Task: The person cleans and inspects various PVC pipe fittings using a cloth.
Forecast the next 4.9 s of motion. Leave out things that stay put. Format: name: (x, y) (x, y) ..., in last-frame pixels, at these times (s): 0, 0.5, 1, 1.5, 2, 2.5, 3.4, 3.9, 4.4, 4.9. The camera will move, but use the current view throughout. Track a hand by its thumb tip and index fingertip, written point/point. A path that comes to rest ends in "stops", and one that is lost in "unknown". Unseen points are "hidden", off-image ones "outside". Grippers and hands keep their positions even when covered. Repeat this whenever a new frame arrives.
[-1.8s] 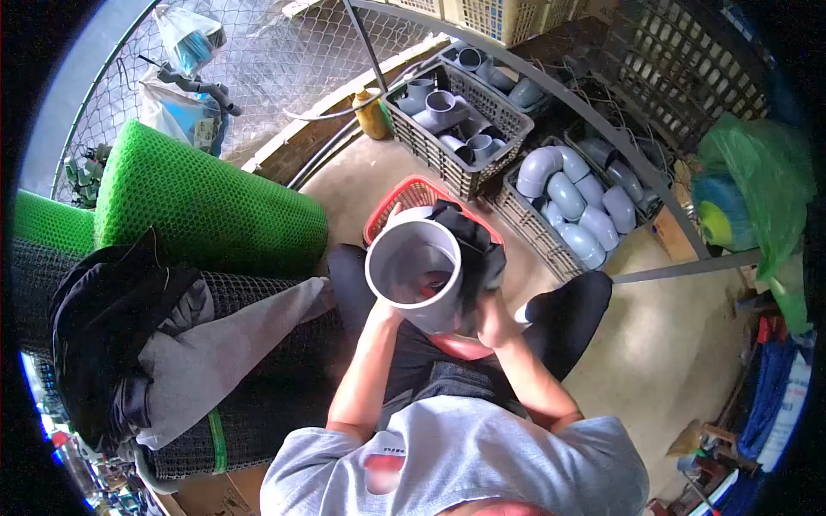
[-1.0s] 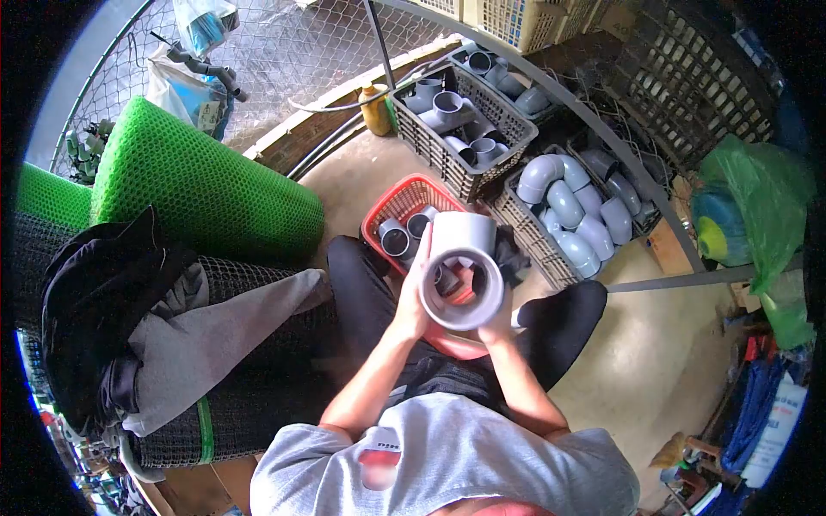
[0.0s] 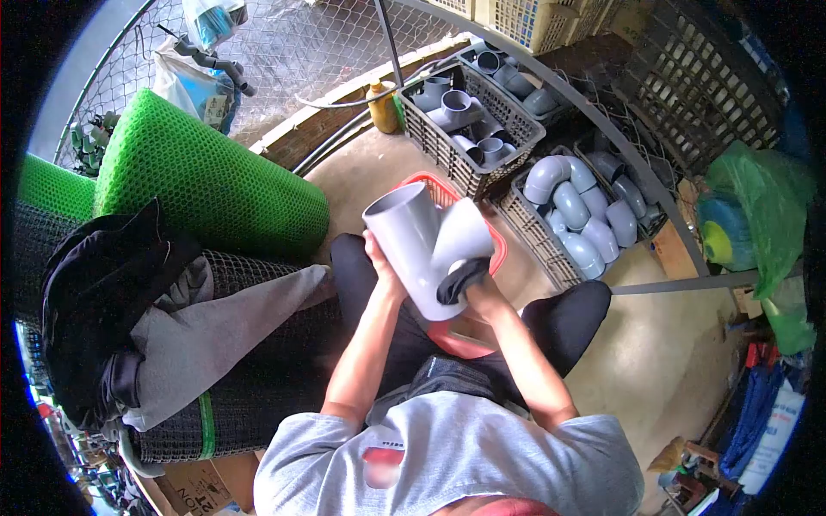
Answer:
gray PVC tee fitting: (423, 248) (423, 249) (445, 268) (445, 265) (446, 275) (483, 252) (484, 308) (475, 250) (442, 208) (441, 207)
black cloth with white stripe: (462, 280) (493, 260) (490, 226) (501, 224) (499, 302) (533, 266) (540, 313) (497, 264) (453, 215) (451, 220)
left hand: (357, 231)/(396, 207) (434, 270)/(400, 216) (461, 294)/(435, 232) (456, 285)/(423, 234) (407, 263)/(439, 246) (439, 280)/(478, 276) (471, 333)/(478, 264) (443, 258)/(427, 241) (411, 246)/(410, 234) (421, 251)/(420, 240)
right hand: (457, 277)/(444, 269) (478, 272)/(480, 258) (477, 246)/(465, 229) (490, 232)/(482, 234) (500, 321)/(489, 292) (530, 272)/(517, 253) (522, 328)/(519, 300) (479, 279)/(485, 276) (446, 229)/(448, 228) (444, 235)/(446, 231)

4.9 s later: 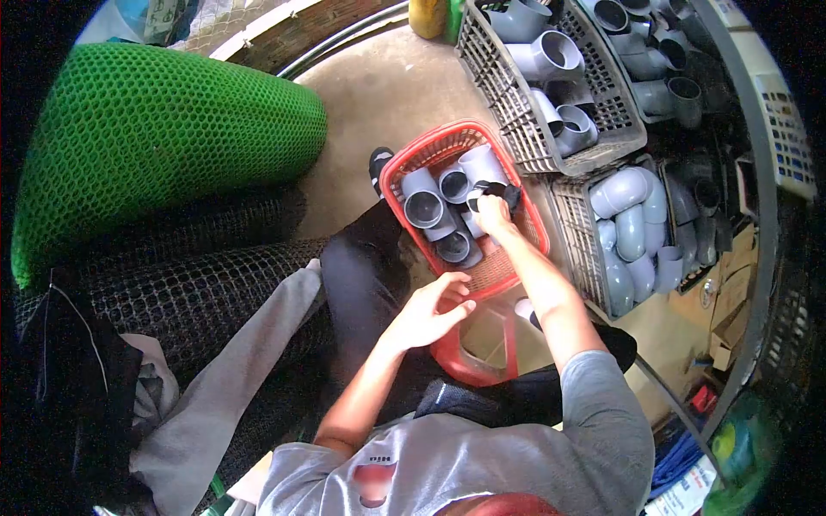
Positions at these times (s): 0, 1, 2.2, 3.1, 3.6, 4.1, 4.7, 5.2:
gray PVC tee fitting: (484, 174) (490, 236) (491, 231) (485, 225) (483, 231) (487, 231) (492, 222) (489, 239)
black cloth with white stripe: (493, 196) (510, 234) (500, 243) (493, 241) (495, 240) (509, 230) (495, 234) (466, 280)
left hand: (470, 307)/(469, 280) (478, 307)/(473, 283) (481, 310)/(474, 285) (480, 314)/(473, 288) (481, 315)/(474, 289) (481, 316)/(472, 289) (477, 309)/(469, 273) (455, 297)/(460, 272)
right hand: (479, 214)/(483, 208) (494, 225)/(496, 231) (502, 230)/(499, 234) (479, 259)/(482, 254) (493, 260)/(496, 255) (504, 247)/(518, 228) (493, 242)/(495, 232) (569, 145)/(570, 143)

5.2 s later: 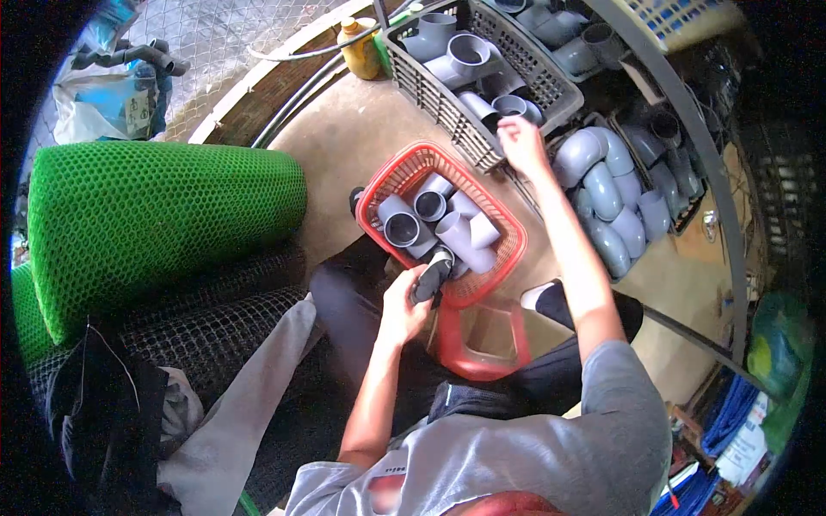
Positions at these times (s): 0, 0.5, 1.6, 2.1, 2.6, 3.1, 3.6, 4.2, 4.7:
black cloth with white stripe: (434, 275) (429, 269) hidden (548, 375) (548, 390) (545, 365) (542, 349) (524, 348) (525, 325)
gray PVC tee fitting: (481, 111) (478, 105) (466, 331) (571, 354) (560, 396) (585, 372) (604, 371) (588, 345) (547, 445)
left hand: (428, 292)/(426, 268) (426, 285)/(422, 258) (409, 342)/(455, 289) (530, 416)/(544, 386) (537, 411)/(540, 393) (523, 400)/(541, 367) (530, 384)/(529, 342) (522, 384)/(514, 342) (527, 356)/(535, 314)
right hand: (497, 129)/(500, 127) (471, 104)/(457, 103) (562, 383)/(573, 352) (544, 359)/(559, 301) (518, 406)/(584, 341) (560, 376)/(593, 327) (591, 381)/(605, 330) (590, 367)/(582, 318) (526, 426)/(575, 414)

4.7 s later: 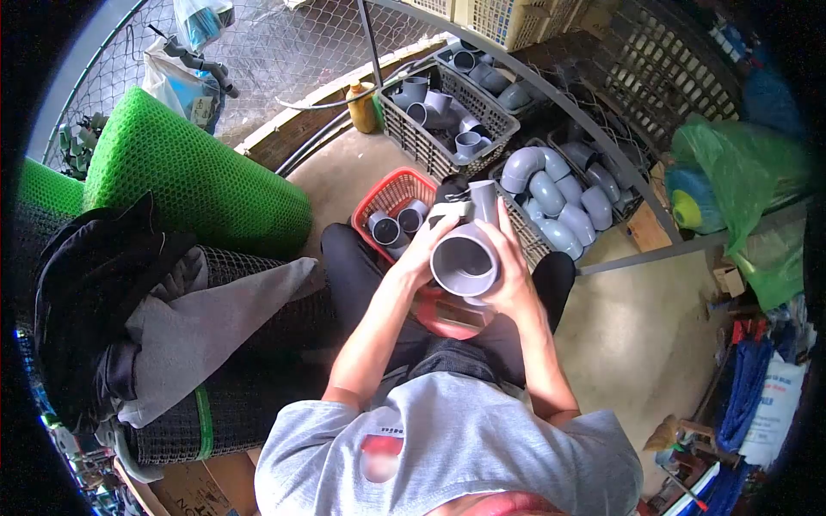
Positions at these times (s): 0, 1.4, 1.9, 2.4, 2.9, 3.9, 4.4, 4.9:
black cloth with white stripe: (450, 203) (466, 185) (482, 208) (507, 207) (500, 236) (489, 262) (481, 214) (476, 190)
gray PVC tee fitting: (470, 248) (479, 245) (481, 241) (476, 251) (515, 203) (514, 221) (507, 214) (514, 211)
left hand: (453, 217)/(461, 205) (470, 205)/(469, 198) (478, 232)/(470, 197) (506, 216)/(505, 172) (494, 246)/(481, 213) (479, 243)/(472, 234) (479, 234)/(487, 202) (481, 204)/(479, 182)
right hand: (466, 282)/(483, 220) (518, 239)/(484, 223) (501, 224)/(485, 216) (506, 222)/(495, 210) (541, 221)/(524, 211) (552, 216)/(525, 206) (538, 217)/(520, 199) (520, 234)/(512, 209)

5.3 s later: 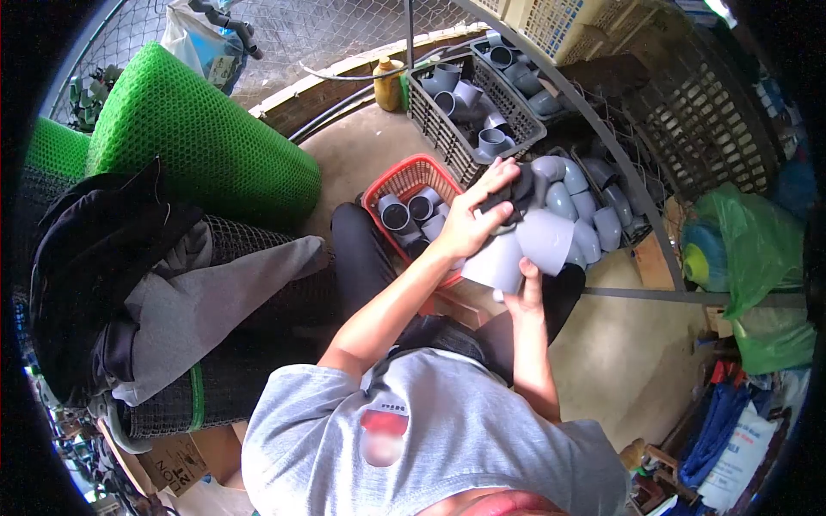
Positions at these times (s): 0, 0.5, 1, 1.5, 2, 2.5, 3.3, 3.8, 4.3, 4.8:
black cloth with white stripe: (508, 196) (513, 213) (481, 230) (486, 225) (477, 273) (464, 229) (487, 251) (482, 268) (448, 257) (388, 239)
gray PVC tee fitting: (519, 243) (521, 246) (513, 275) (512, 250) hidden hidden (516, 215) (528, 248) (497, 232) (440, 234)
left hand: (510, 209)/(513, 167) (514, 237)/(522, 193) (483, 257)/(467, 251) (503, 212)/(498, 225) (476, 315)/(467, 290) (445, 291)/(473, 285) (484, 270)/(486, 229) (496, 264)/(492, 229) (472, 257)/(467, 245) (386, 238)/(393, 222)
right hand: (524, 263)/(518, 235) (533, 264)/(519, 233) (522, 315)/(535, 258) (540, 262)/(522, 229) unknown

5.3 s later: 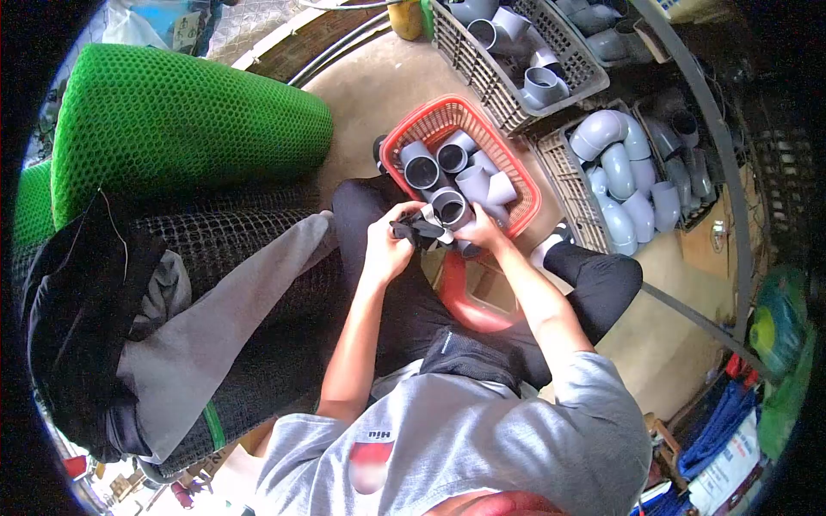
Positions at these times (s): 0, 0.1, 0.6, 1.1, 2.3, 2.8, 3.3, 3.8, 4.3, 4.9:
black cloth with white stripe: (421, 230) (420, 231) (424, 228) (432, 233) (439, 232) (419, 128) (437, 109) (440, 113) (472, 168) (544, 326)
gray PVC tee fitting: (454, 215) (454, 214) (472, 214) (462, 211) stops
blue-gray PVC tee fitting: (542, 88) (542, 88) (542, 88) (542, 88) (542, 88) (542, 88) (541, 90) (569, 64) (543, 222) (591, 205)
left hand: (423, 227)/(424, 207) (421, 229)/(422, 209) (422, 228)/(426, 208) (422, 232)/(431, 209) (427, 234)/(437, 210) (425, 125)/(421, 115) (442, 119)/(441, 109) (435, 108)/(438, 100) (507, 174)/(544, 175) (570, 363)/(574, 345)
right hand: (453, 238)/(468, 203) (457, 238)/(473, 217) (492, 205)/(481, 220) (468, 238)/(488, 214) (474, 218)/(498, 194) (549, 108)/(548, 103) (537, 97)/(543, 89) (595, 93)/(597, 87) (594, 276)/(640, 193) (615, 237)/(629, 203)

